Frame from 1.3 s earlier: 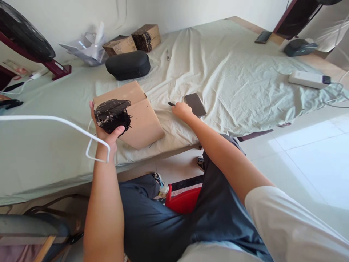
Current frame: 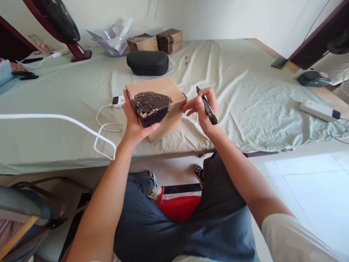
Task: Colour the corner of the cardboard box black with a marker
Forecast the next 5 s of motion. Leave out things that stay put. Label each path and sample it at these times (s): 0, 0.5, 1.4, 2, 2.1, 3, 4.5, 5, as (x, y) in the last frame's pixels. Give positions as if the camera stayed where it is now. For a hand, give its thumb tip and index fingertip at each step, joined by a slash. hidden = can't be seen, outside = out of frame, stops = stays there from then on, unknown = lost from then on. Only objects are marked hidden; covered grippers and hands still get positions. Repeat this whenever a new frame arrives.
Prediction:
cardboard box with blackened corner: hidden (156, 110) (154, 111) (154, 113) (154, 112) (156, 113) hidden (163, 113)
black marker pen: (207, 106) (208, 134) (186, 138) (191, 135) (192, 134) (196, 127) (200, 127) (185, 143)
right hand: (196, 98)/(194, 100) (186, 126)/(184, 124) (170, 132)/(169, 133) (173, 126)/(173, 123) (174, 126)/(175, 122) (174, 122)/(178, 118) (184, 121)/(185, 118) (168, 140)/(165, 136)

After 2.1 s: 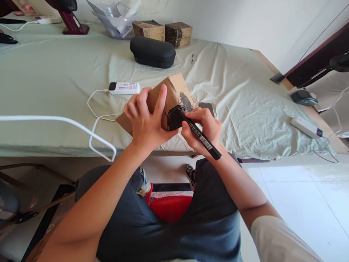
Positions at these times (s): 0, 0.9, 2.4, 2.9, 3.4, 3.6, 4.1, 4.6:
cardboard box with blackened corner: (160, 106) (161, 106) hidden (169, 107) (157, 102) (149, 101) stops
black marker pen: (200, 135) (202, 128) (206, 128) (186, 142) (214, 106) (199, 111) (192, 115) (187, 111)
black marker cap: hidden hidden hidden hidden (191, 108) (191, 108) (185, 107) (184, 106)
left hand: (184, 122)/(164, 90) (173, 131)/(160, 93) unknown
right hand: (183, 123)/(185, 119) (184, 119)/(188, 115) (195, 119)/(195, 116) (174, 138)/(172, 133) (222, 103)/(216, 93) (194, 107)/(196, 97) (193, 117)/(190, 114) (183, 109)/(184, 108)

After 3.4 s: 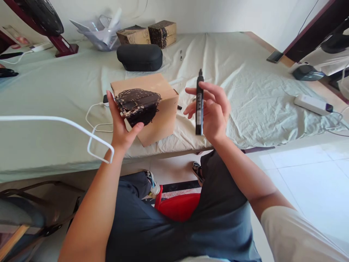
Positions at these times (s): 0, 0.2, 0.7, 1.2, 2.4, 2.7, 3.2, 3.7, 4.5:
cardboard box with blackened corner: (146, 108) (138, 108) (139, 107) (141, 108) (146, 108) (149, 105) (156, 98) (145, 105) (145, 91)
black marker pen: (200, 103) (191, 108) (187, 112) (182, 109) (182, 111) (182, 111) (182, 111) hidden hidden
black smartphone: (203, 109) (203, 109) (203, 109) (203, 109) (219, 76) (164, 84) (114, 128) (194, 86) (218, 112)
left hand: (145, 128)/(110, 90) (133, 124)/(108, 88) (133, 122)/(111, 89) (135, 123)/(108, 88) (136, 114)/(117, 86) unknown
right hand: (204, 98)/(197, 89) (184, 106)/(186, 95) (188, 114)/(185, 112) (178, 109)/(179, 107) (234, 67)/(214, 60) (176, 67)/(143, 61) (131, 107)/(92, 102) (193, 83)/(184, 85) (175, 119)/(176, 84)

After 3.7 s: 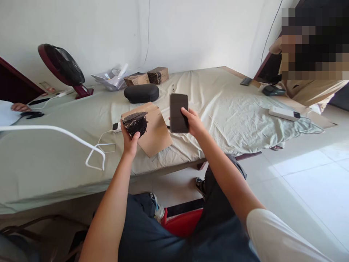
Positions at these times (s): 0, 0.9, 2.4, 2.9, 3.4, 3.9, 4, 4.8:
cardboard box with blackened corner: (147, 128) (147, 119) (157, 113) (155, 131) (155, 129) (156, 127) (154, 125) (161, 133)
black smartphone: (179, 113) (192, 128) stops
right hand: (180, 109)/(175, 111) (170, 136)/(169, 111) (174, 149)/(165, 116) (180, 151)/(171, 111) unknown

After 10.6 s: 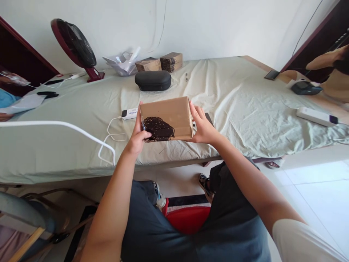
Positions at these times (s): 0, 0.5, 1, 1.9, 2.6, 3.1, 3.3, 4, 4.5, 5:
cardboard box with blackened corner: (166, 119) (168, 119) (164, 122) (165, 123) (164, 124) (164, 124) (164, 121) (169, 111) (160, 109) (169, 112)
left hand: (150, 134)/(146, 103) (155, 133)/(152, 107) (148, 127)/(151, 112) (149, 125)/(150, 109) (149, 124)/(150, 110) (145, 121)/(149, 110) (146, 133)/(143, 105) (152, 133)/(143, 116) (148, 131)/(139, 118) (154, 136)/(124, 103)
right hand: (180, 143)/(188, 100) (180, 144)/(188, 99) (175, 147)/(184, 103) (175, 147)/(181, 104) (175, 148)/(181, 105) (174, 146)/(179, 105) (176, 143)/(180, 101) (192, 132)/(209, 82) (189, 136)/(197, 91) (190, 143)/(200, 97)

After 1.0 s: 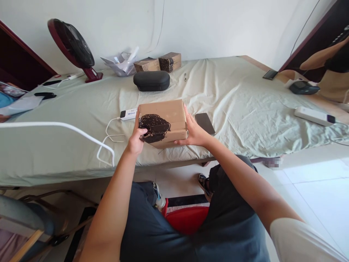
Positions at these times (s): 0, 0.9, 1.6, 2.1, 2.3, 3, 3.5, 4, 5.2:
cardboard box with blackened corner: (162, 123) (163, 124) (162, 125) (162, 124) (162, 122) (167, 112) (159, 110) (167, 113) (173, 142)
left hand: (146, 128)/(149, 113) (148, 126)/(149, 110) (147, 125)/(149, 111) (143, 122)/(147, 110) (144, 134)/(141, 106) (150, 134)/(142, 117) (147, 132)/(137, 119) (153, 137)/(122, 104) (153, 140)/(150, 128)
right hand: (174, 148)/(182, 104) (174, 148)/(179, 105) (174, 149)/(179, 105) (173, 147)/(177, 105) (174, 144)/(179, 102) (190, 132)/(207, 82) (188, 137)/(196, 92) (189, 144)/(198, 98) (196, 121)/(181, 127)

